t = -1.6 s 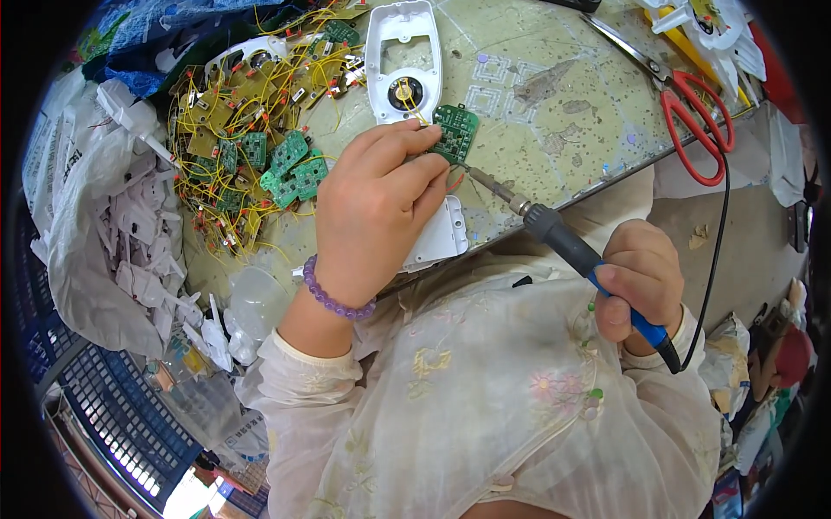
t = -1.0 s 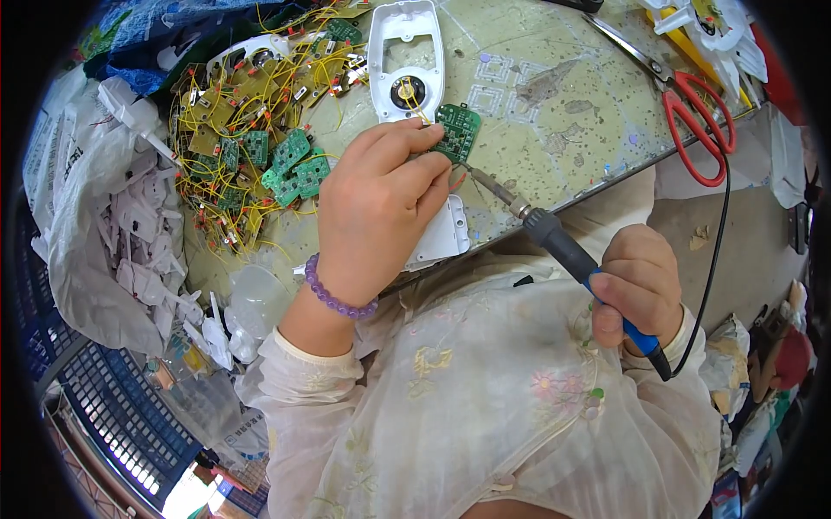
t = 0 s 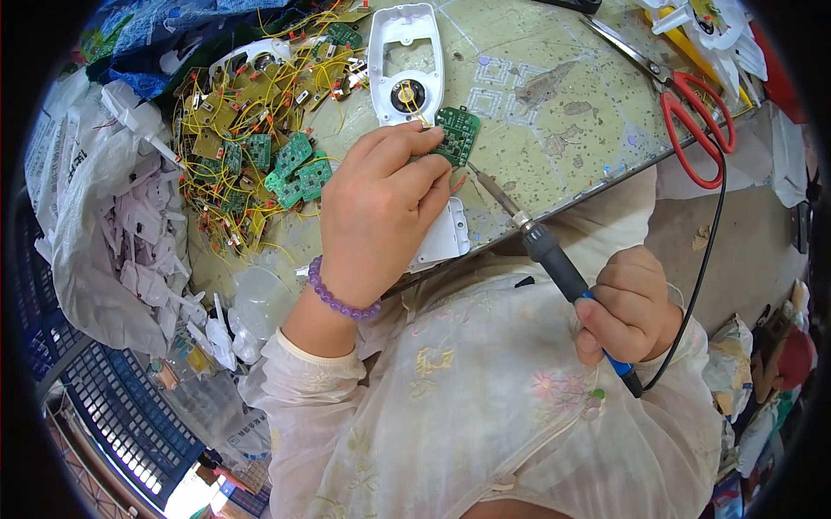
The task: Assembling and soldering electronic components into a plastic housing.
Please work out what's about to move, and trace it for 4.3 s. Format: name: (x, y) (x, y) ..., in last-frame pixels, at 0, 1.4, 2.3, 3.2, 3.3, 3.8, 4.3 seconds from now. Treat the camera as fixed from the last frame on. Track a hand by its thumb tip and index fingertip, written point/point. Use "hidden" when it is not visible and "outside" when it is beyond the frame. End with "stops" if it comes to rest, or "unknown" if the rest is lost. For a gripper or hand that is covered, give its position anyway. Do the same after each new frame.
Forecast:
blue and black soldering iron: (554, 263) (589, 240) (574, 246) (562, 246) stops
left hand: (441, 175)/(439, 165) (433, 189)/(431, 182) (445, 168)/(442, 162) (443, 170)/(442, 161) (444, 170)/(441, 162) (442, 169)/(445, 159) (444, 166)/(445, 156)
right hand: (574, 323)/(580, 309) (607, 288)/(619, 273) (593, 284)/(599, 273) (583, 290)/(587, 279) (581, 289)/(585, 281) (577, 292)/(582, 285) (583, 295)/(588, 284)

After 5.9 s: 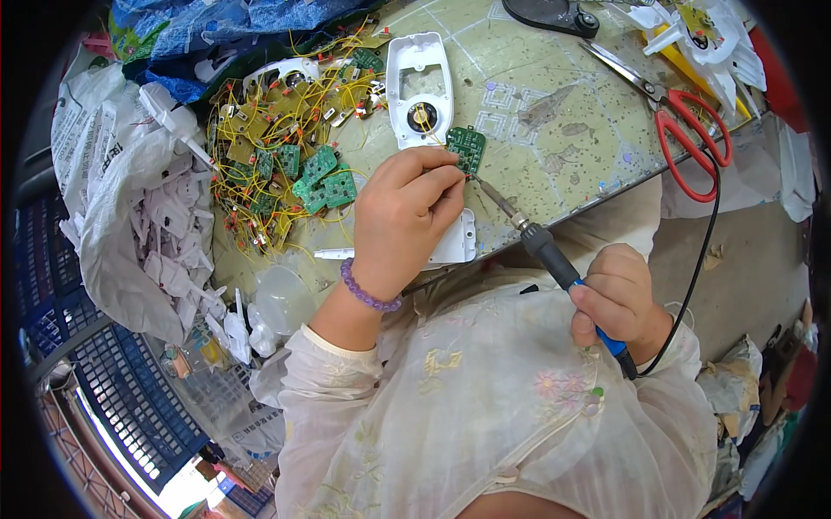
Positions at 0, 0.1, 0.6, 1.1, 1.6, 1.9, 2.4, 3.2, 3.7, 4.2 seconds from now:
blue and black soldering iron: (553, 261) (553, 261) (557, 260) (699, 175) hidden (724, 18) outside stops
white housing frame with speaker: (419, 93) (419, 93) (419, 93) (419, 93) (419, 93) (419, 93) (419, 93) (484, 97) (446, 101) (379, 207)
green circuit board: (465, 151) (465, 151) (464, 151) (465, 151) (467, 149) (470, 149) (474, 147) (464, 153) (423, 160) (395, 240)
white plastic back cover with wires: (453, 240) (453, 240) (453, 240) (453, 240) (453, 240) (453, 240) (453, 240) (453, 240) (419, 212) (393, 256)
left hand: (456, 186)/(454, 176) (456, 186)/(453, 176) (456, 186)/(454, 177) (457, 183)/(455, 176) (463, 185)/(461, 178) (466, 183)/(464, 176) (472, 181)/(467, 172) (448, 178)/(431, 153) (422, 182)/(395, 167) (375, 246)/(373, 226)
right hand: (572, 301)/(571, 293) (572, 302)/(571, 294) (575, 306)/(576, 293) (739, 243)/(732, 222) unknown

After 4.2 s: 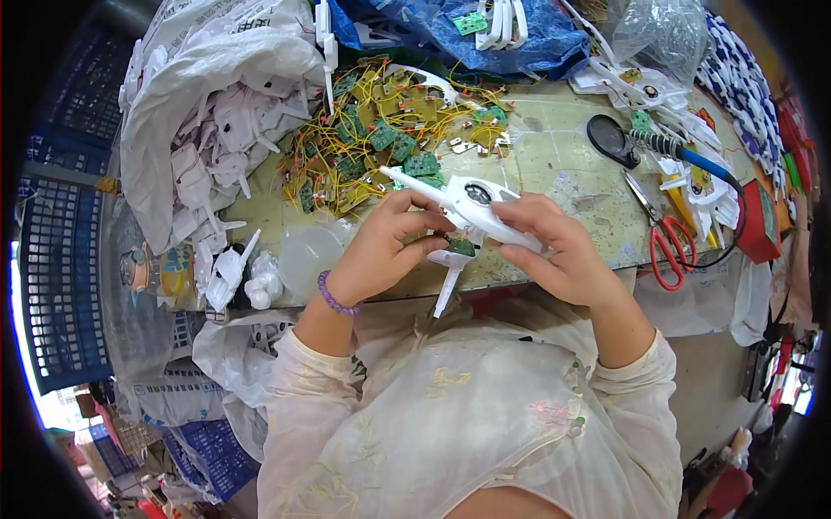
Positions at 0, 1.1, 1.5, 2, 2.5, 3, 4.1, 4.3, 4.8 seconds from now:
white housing frame with speaker: (488, 210) (466, 216) (248, 294) hidden hidden hidden hidden hidden hidden
white plastic back cover with wires: (451, 259) (447, 230) (252, 304) hidden hidden hidden hidden hidden hidden
white plastic back cover with wires: hidden hidden hidden hidden hidden (227, 153) (465, 253) (466, 253) (479, 251)
green circuit board: (470, 23) (470, 23) (470, 23) (470, 23) (470, 23) (470, 23) (470, 23) (470, 26) (472, 55)
left hand: (442, 245)/(448, 228) (476, 270)/(449, 201) (274, 305)/(235, 303) (263, 310)/(275, 305) (244, 149)/(231, 135) (217, 181)/(225, 180) (486, 63)/(479, 44) (488, 55)/(479, 51) (503, 117)/(498, 110)
right hand: (511, 249)/(498, 207) (502, 242)/(481, 229) (587, 223)/(577, 186) (575, 247)/(569, 217) (551, 266)/(547, 243) (540, 276)/(537, 257) (485, 259)/(488, 211) (499, 251)/(499, 232) (520, 192)/(531, 160)

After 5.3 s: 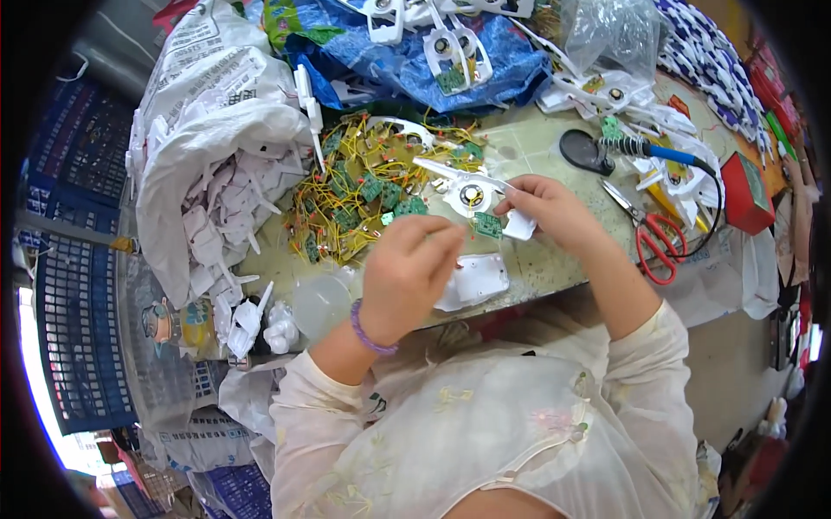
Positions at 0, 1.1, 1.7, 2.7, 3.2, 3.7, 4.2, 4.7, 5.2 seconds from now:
white plastic back cover with wires: (473, 280) (473, 280) (473, 280) (473, 280) (473, 280) (473, 280) (482, 280) (485, 287) (488, 291)
white housing frame with speaker: (480, 197) (488, 219) (513, 201) (510, 194) stops
green circuit board: (488, 224) (499, 216) (524, 179) (535, 209) (523, 239) (508, 242) stops
left hand: (454, 245)/(459, 230) (434, 204)/(441, 189) (481, 219)/(464, 204) (420, 245)/(417, 234) (459, 266)/(454, 260) (466, 250)/(460, 234) (467, 274)/(473, 260) (467, 299)/(485, 291) (490, 268)/(490, 254)
right hand: (507, 191)/(496, 196) (517, 215)/(514, 203) (549, 200)/(536, 181) (543, 218)/(545, 204) (535, 238)/(526, 230) (521, 237)/(518, 225) (518, 243)/(526, 226) (513, 247)/(520, 226) (513, 247)/(518, 226)

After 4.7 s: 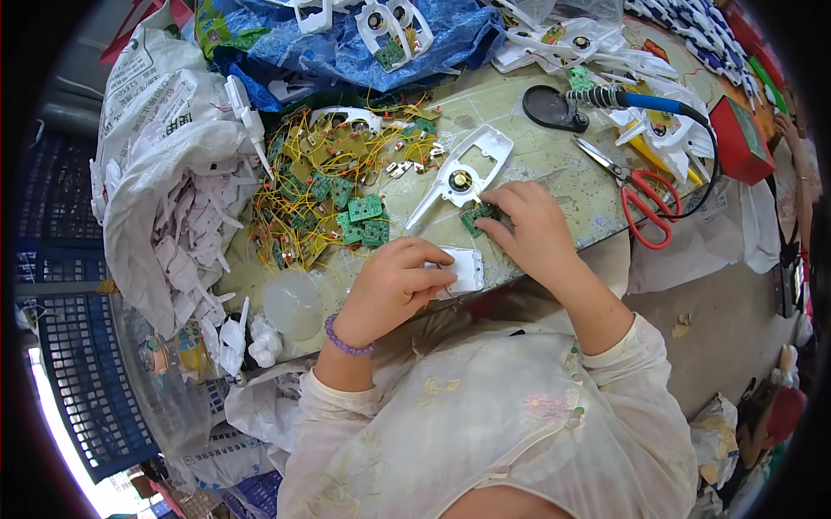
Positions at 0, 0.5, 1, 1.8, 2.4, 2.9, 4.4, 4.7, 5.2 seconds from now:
blue and black soldering iron: (639, 100) (639, 100) (639, 100) (643, 100) (692, 183) (572, 245) (562, 247) stops
left hand: (440, 286)/(456, 275) (459, 249)/(458, 233) (466, 236)/(467, 227) (464, 241)/(465, 231) stops
right hand: (485, 222)/(489, 198) (484, 221)/(487, 198) (483, 219)/(477, 181) (637, 93)/(649, 82) (743, 225)/(728, 201) (626, 240)/(606, 239) (615, 255)/(603, 244) stops

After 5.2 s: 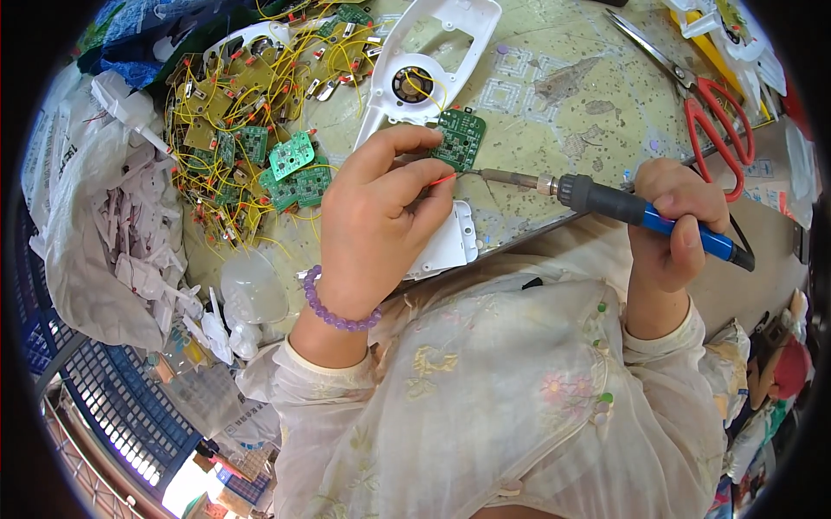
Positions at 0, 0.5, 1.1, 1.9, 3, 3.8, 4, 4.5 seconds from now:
blue and black soldering iron: (606, 201) (611, 204) (617, 195) (617, 184) (619, 205) (604, 199) stops
right hand: (687, 236)/(665, 204) (691, 242)/(670, 210) (697, 227)/(674, 198) (686, 210)/(671, 181) (689, 227)/(672, 201) (667, 222)/(655, 201) stops

